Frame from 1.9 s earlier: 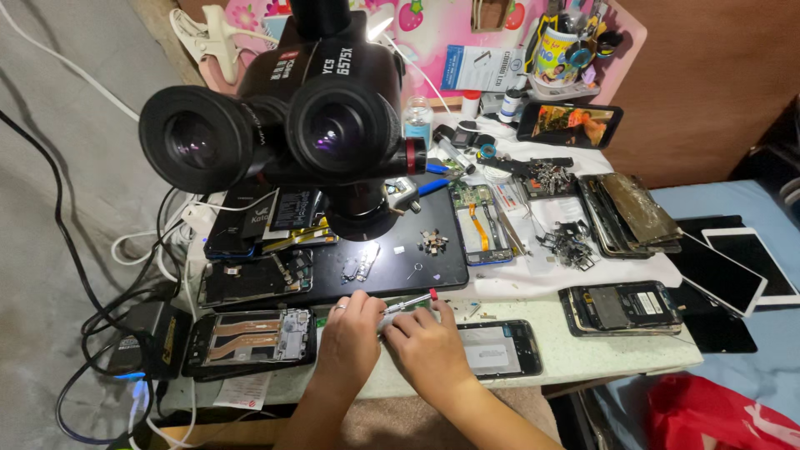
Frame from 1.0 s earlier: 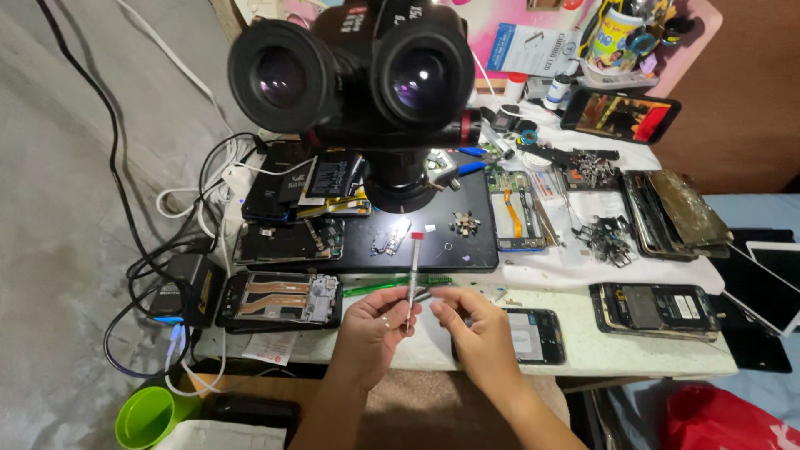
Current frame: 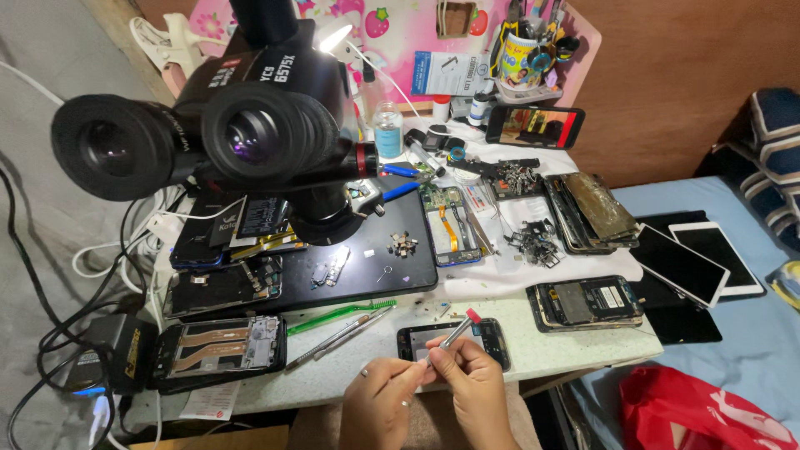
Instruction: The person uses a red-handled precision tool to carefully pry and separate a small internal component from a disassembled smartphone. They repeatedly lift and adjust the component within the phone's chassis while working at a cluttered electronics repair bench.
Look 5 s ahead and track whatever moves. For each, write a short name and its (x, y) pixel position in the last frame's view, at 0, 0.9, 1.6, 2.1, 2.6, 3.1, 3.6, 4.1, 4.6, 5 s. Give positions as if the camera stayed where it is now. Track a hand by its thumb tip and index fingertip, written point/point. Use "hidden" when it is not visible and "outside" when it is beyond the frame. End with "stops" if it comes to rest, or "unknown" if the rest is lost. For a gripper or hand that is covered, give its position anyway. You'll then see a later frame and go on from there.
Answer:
red-capped silver precision screwdriver: (451, 337) (404, 385) (423, 391) (423, 389) (429, 381) (428, 382) (427, 380) (425, 388) (419, 396) (417, 391)
left hand: (417, 380)/(424, 364) (395, 389)/(374, 364) (410, 403)/(404, 400) (412, 399)/(408, 397) (412, 397)/(408, 394) (410, 395)/(409, 391) (410, 395)/(406, 393) (435, 394)/(426, 376) (429, 393)/(427, 397) (423, 383)/(425, 386)
right hand: (436, 353)/(431, 346) (451, 399)/(449, 389) (467, 377)/(467, 356) (466, 368)/(471, 359) (471, 362)/(464, 349) (471, 362)/(465, 357) (463, 365)/(464, 357) (447, 388)/(447, 378) (441, 400)/(440, 389) (439, 392)/(437, 387)

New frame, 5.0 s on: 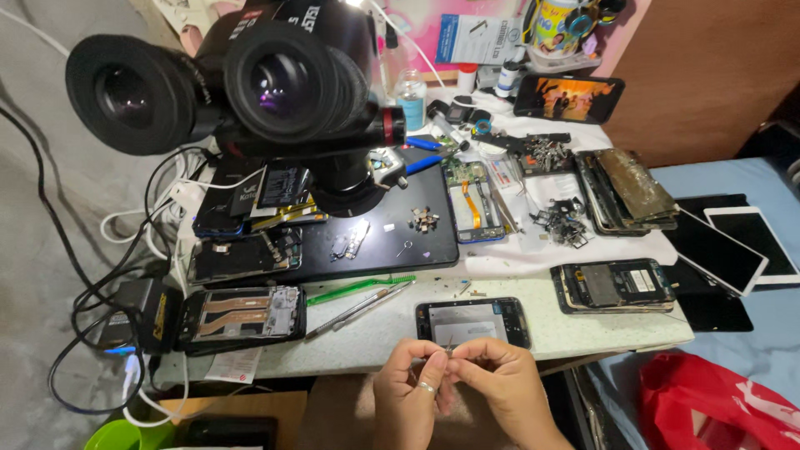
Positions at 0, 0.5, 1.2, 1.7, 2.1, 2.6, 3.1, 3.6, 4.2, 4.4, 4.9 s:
red-capped silver precision screwdriver: (434, 363) (438, 365) (432, 371) (417, 347) (430, 346) (434, 353) (430, 350) (404, 357) (411, 362) (414, 364) (423, 369)
left hand: (441, 355)/(443, 358) (445, 350)/(448, 356) (431, 368)/(427, 369) (430, 344)/(433, 346) (449, 335)/(446, 342) (450, 351)/(449, 344) (444, 344)/(446, 338) (410, 348)/(409, 354) (436, 384)/(429, 384) (462, 402)/(461, 396) (413, 371)/(392, 340)
right hand: (457, 365)/(455, 360) (460, 362)/(456, 359) (551, 142)/(551, 145) (526, 144)/(535, 144) (457, 320)/(453, 319) (462, 338)/(460, 336) (453, 334)/(456, 336) (552, 145)/(552, 146) (453, 388)/(449, 368) (477, 402)/(475, 391) (467, 387)/(466, 373)

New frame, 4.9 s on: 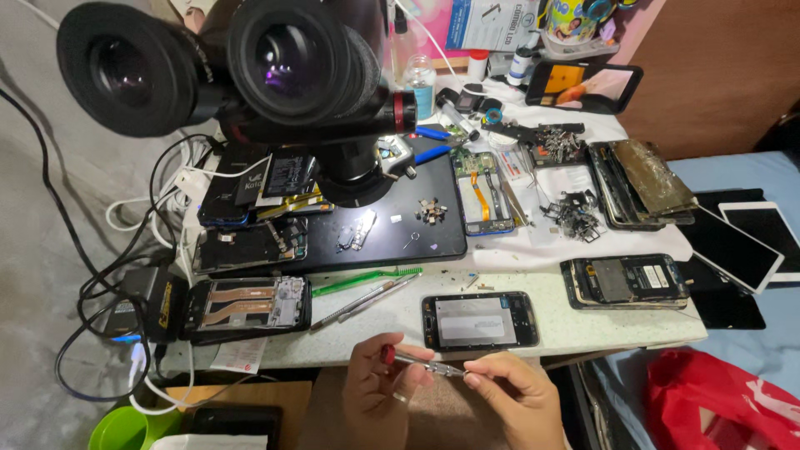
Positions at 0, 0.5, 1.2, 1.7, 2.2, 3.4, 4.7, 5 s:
red-capped silver precision screwdriver: (426, 365) (398, 354) (410, 288) (413, 288) hidden hidden (427, 278) (427, 274)
left hand: (417, 367)/(395, 335) (418, 345)/(394, 313) (420, 284)/(412, 266) (422, 281)/(417, 265) (429, 284)/(428, 264) (438, 272)/(442, 256) (443, 270)/(439, 256) (436, 269)/(433, 251)
right hand: (471, 384)/(471, 369) (477, 367)/(485, 336) (475, 346)/(487, 298) (455, 335)/(463, 294) (441, 331)/(445, 299) stops

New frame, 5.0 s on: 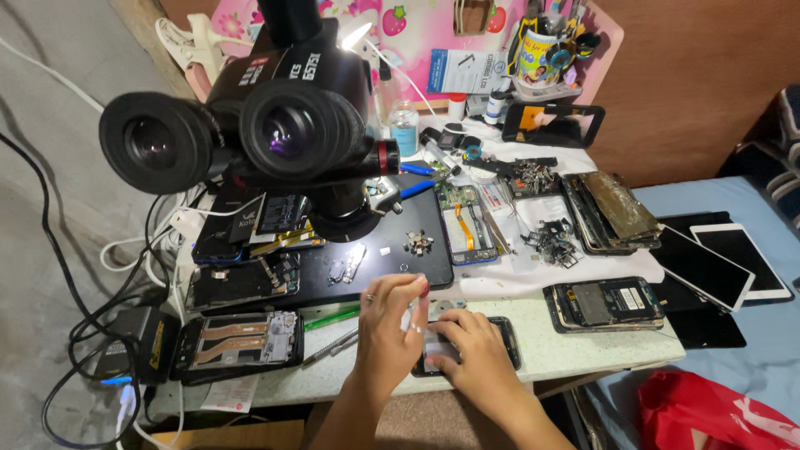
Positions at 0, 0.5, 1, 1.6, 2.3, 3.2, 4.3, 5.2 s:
left hand: (426, 301)/(422, 284) (432, 305)/(421, 288) (429, 304)/(415, 286) (413, 311)/(409, 288) (417, 307)/(403, 288) (416, 309)/(392, 288) (438, 305)/(422, 285) (433, 306)/(426, 286)
right hand: (429, 363)/(435, 328) (429, 363)/(434, 328) (429, 363)/(440, 337) (429, 362)/(439, 332) (436, 336)/(437, 328) (462, 324)/(461, 317) (460, 347)/(463, 330) (447, 343)/(440, 319)

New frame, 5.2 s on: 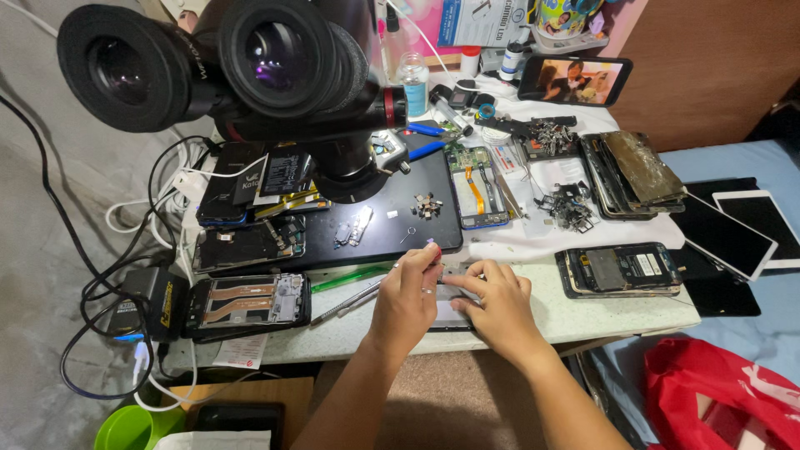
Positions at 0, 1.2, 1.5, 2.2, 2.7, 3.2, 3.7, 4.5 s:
red-capped silver precision screwdriver: (436, 269) hidden hidden (448, 256) stops
left hand: (440, 268)/(433, 247) (445, 258)/(451, 245) (444, 266)/(464, 234) (449, 260)/(453, 236) stops

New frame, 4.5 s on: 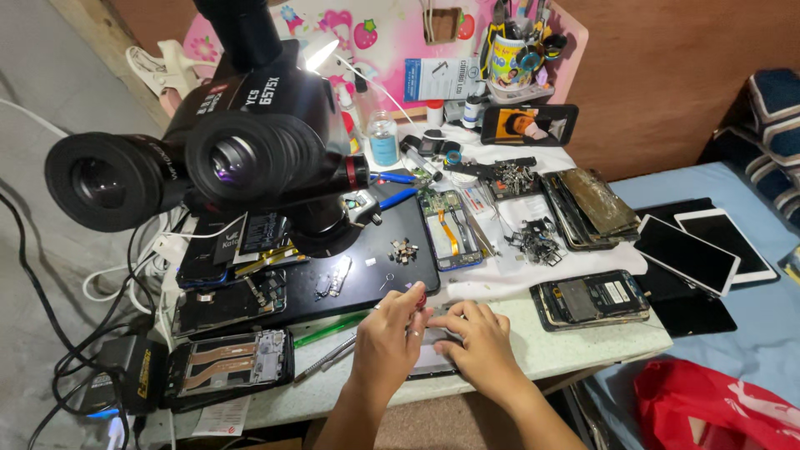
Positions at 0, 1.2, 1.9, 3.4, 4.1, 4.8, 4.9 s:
red-capped silver precision screwdriver: (419, 310) (408, 314) (415, 320) (445, 312) hidden hidden hidden
left hand: (428, 312)/(422, 284) (405, 310)/(384, 288) (415, 315)/(393, 292) (433, 315)/(445, 300) (441, 309)/(448, 308) (466, 314)/(460, 301) (462, 311)/(466, 286)
right hand: (436, 352)/(431, 324) (435, 340)/(435, 333) (441, 334)/(443, 329) (455, 337)/(458, 324) (458, 337)/(462, 323) (450, 327)/(460, 318) (448, 319)/(457, 314)

